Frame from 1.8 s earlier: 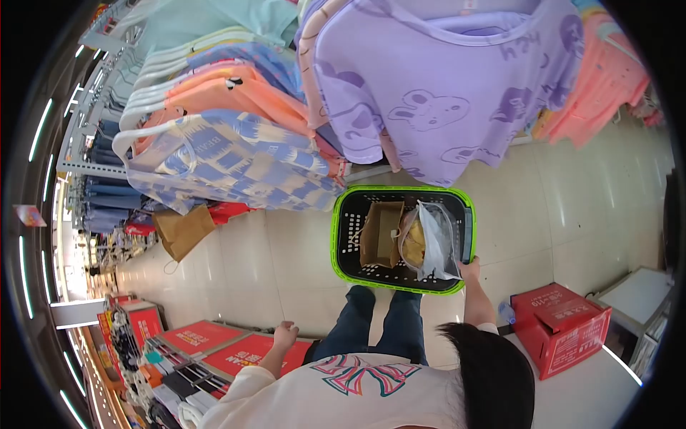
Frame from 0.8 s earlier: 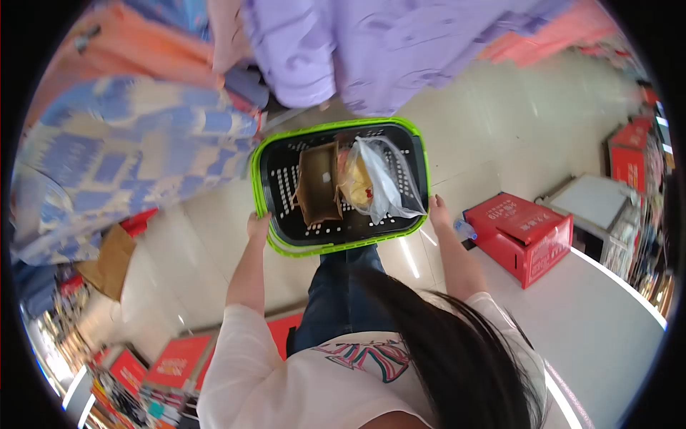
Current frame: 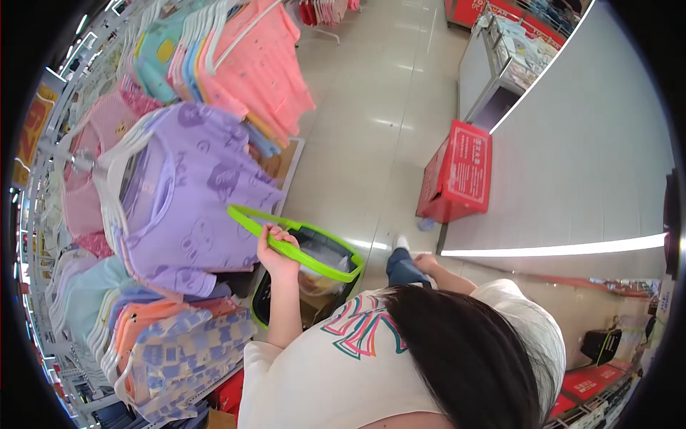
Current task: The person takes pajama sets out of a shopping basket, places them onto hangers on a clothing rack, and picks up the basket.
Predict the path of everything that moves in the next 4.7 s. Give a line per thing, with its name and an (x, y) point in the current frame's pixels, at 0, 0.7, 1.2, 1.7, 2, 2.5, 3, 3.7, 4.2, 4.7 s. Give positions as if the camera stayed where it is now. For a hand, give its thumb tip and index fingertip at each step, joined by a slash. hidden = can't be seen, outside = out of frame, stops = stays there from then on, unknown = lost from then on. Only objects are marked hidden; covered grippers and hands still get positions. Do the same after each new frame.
black and green shopping basket: (305, 273) (314, 210) (265, 164) (275, 120) (289, 81) (311, 55) (324, 83) (329, 160) (328, 177) (328, 178)
translucent plastic bag: (324, 263) (314, 225) (277, 212) (297, 196) (306, 173) (327, 153) (340, 140) (353, 139) (353, 139) (343, 145)
yellow bunny pajama top: hidden hidden hidden hidden hidden hidden (341, 147) (351, 165) stops
left hand: (265, 226)/(269, 224) (253, 170)/(260, 179) (269, 141)/(281, 144) (300, 102)/(313, 102) (307, 68)/(321, 68) (323, 41)/(327, 45) (352, 85)/(351, 94) (359, 172)/(365, 191) (357, 183)/(364, 196) (357, 186)/(364, 198)
right hand: (411, 263)/(413, 261) (407, 163)/(406, 166) (364, 96)/(366, 98) (326, 79)/(327, 82) (324, 67)/(323, 70) (316, 46)/(304, 45) (287, 82)/(281, 83) (294, 191)/(292, 198) (297, 200)/(291, 215) (347, 150)/(349, 155)

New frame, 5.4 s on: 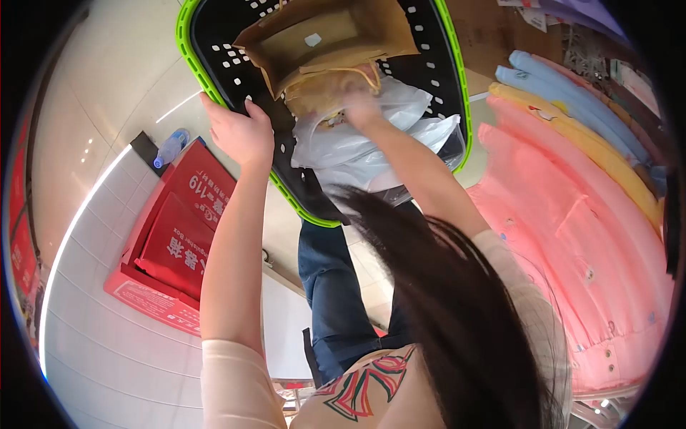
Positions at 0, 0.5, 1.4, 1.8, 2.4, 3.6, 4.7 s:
black and green shopping basket: (325, 94) (334, 63) (259, 46) stops
translucent plastic bag: (370, 145) (405, 109) stops
yellow bunny pajama top: (327, 99) (363, 137) (563, 414) outside (563, 422) (471, 397) (440, 409)
yellow bunny pajama pants: hidden (399, 190) outside outside outside outside outside
right hand: (348, 109)/(340, 94) (426, 241)/(439, 216) unknown

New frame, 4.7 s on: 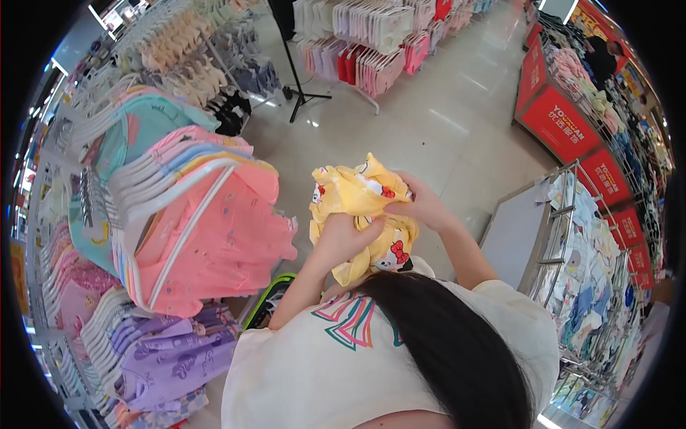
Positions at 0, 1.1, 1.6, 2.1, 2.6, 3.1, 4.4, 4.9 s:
yellow bunny pajama top: (370, 238) (313, 246) (304, 224) (236, 218) (223, 255) (220, 253) (225, 259) (264, 213)
yellow bunny pajama pants: (362, 188) (322, 160) (276, 338) (283, 348) (281, 375) (279, 410) (253, 381) (227, 342)
left hand: (381, 222)/(378, 204) (292, 217)/(286, 210) (252, 198)/(259, 194) (190, 247)/(190, 224) (181, 288)/(183, 262) (168, 328)/(167, 315) (215, 240)/(210, 221) (192, 182)/(180, 164)
right hand: (386, 208)/(382, 177) (321, 163)/(306, 148) (309, 348)/(257, 334) (316, 295)/(297, 289) (271, 223)/(239, 201) (189, 182)/(168, 171) (89, 208)/(114, 233) (227, 136)/(250, 125)

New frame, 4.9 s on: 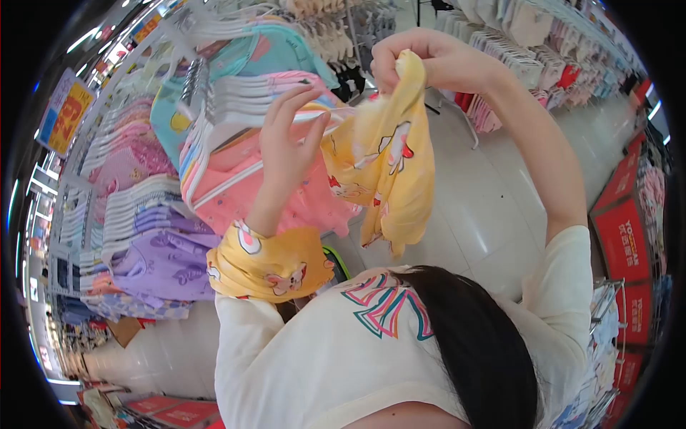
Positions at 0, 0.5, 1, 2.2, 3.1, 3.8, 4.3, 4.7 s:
yellow bunny pajama top: (388, 166) (446, 155) (321, 229) (295, 280) (304, 261) (313, 245) (319, 251) (301, 263)
yellow bunny pajama pants: (268, 266) (300, 255) (255, 321) (253, 338) (264, 341) (266, 347) (261, 349) (258, 359)
white clothes hanger: (225, 137) (225, 137) (227, 141) (312, 189) (293, 230) (294, 219) (280, 233) (271, 218)
left hand: (316, 115)/(315, 94) (390, 185)/(398, 171) (244, 234)/(237, 219) (314, 253)/(300, 210) (251, 268)/(241, 255) (280, 248)/(270, 237) (263, 269)/(257, 252) (257, 282)/(241, 251)
right hand: (393, 90)/(409, 94) (495, 59)/(489, 76) (335, 133)/(330, 118) (374, 144)/(365, 130) (362, 216)/(356, 205) (369, 224)/(361, 219) (379, 192)/(363, 177) (350, 195)/(338, 183)

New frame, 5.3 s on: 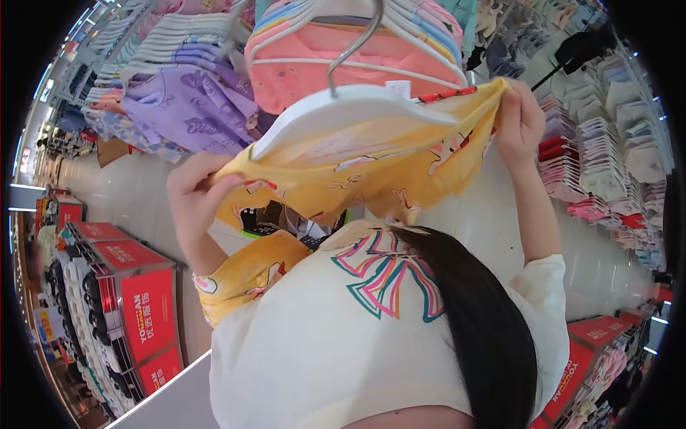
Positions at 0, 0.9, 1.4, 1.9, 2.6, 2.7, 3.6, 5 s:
yellow bunny pajama top: (359, 172) (346, 115) (350, 108) (345, 103) (339, 113) (338, 115) (328, 111) (328, 111)
yellow bunny pajama pants: (249, 275) (240, 232) (248, 201) (228, 183) (230, 209) (227, 214) (276, 198) (342, 201)
white clothes hanger: (348, 107) (347, 15) (351, 20) (349, 20) (348, 19) stops
left hand: (239, 179)/(232, 163) (250, 83)/(244, 65) (256, 57)/(256, 50) (257, 63)/(258, 55) (239, 88)/(239, 84) (235, 91)/(235, 87) (345, 169)/(354, 152) (328, 196)/(338, 163)
right hand: (488, 94)/(477, 84) (447, 62)/(448, 49) (435, 64)/(439, 54) (445, 59)/(442, 52) (456, 90)/(461, 80) (456, 91)/(463, 82) (305, 188)/(299, 179) (349, 205)/(360, 173)

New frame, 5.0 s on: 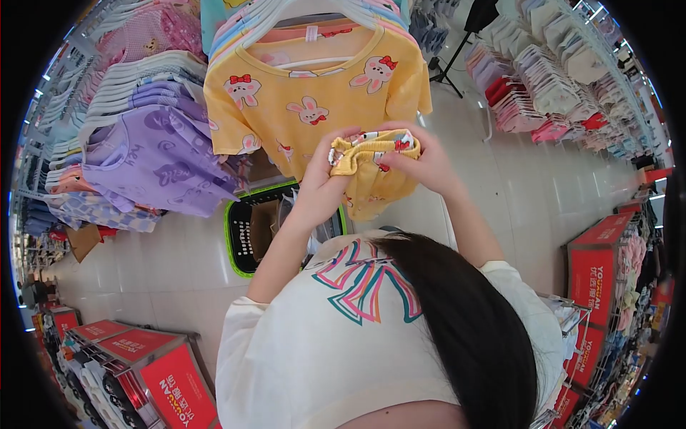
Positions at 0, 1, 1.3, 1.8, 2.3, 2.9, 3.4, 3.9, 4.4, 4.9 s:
yellow bunny pajama pants: (373, 166) (349, 188) (345, 171) (387, 171) (372, 176) (378, 164) (370, 109) (379, 100) (401, 71) (406, 99)
left hand: (358, 165)/(356, 131) (348, 147)/(341, 145) (333, 119)/(327, 114) (373, 170)/(366, 148) (364, 159)/(358, 145) (367, 163)/(347, 124) (331, 148)/(328, 133) (354, 179)/(350, 164) (340, 185)/(313, 145) (392, 168)/(394, 156)
right hand: (382, 165)/(379, 135) (379, 180)/(375, 169) (389, 188)/(372, 178) (382, 182)/(370, 161) (391, 174)/(390, 143) (373, 156)/(363, 122) (394, 52)/(385, 31) outside outside (429, 3)/outside

